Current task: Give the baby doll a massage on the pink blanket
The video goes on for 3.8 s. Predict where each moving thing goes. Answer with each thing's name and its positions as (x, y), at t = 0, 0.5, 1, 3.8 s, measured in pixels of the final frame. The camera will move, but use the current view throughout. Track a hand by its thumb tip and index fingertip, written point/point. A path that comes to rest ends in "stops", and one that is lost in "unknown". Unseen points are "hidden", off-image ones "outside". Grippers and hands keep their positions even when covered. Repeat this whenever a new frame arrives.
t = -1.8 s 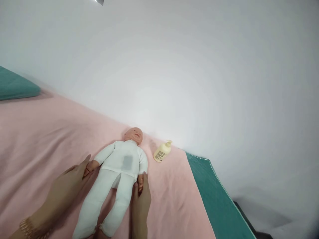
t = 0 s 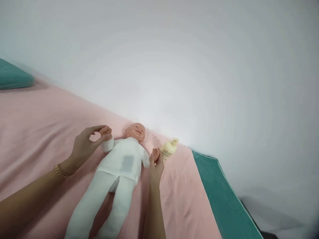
right hand: (153, 154)/(157, 147) (141, 187)/(150, 174) (149, 181)/(154, 172) (157, 156)/(158, 147)

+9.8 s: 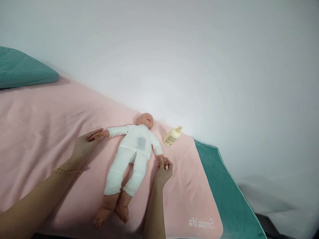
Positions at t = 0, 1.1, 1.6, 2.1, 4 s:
left hand: (104, 135)/(102, 129) (106, 135)/(106, 131) (105, 134)/(105, 131) (108, 137)/(107, 132) (97, 217)/(97, 190)

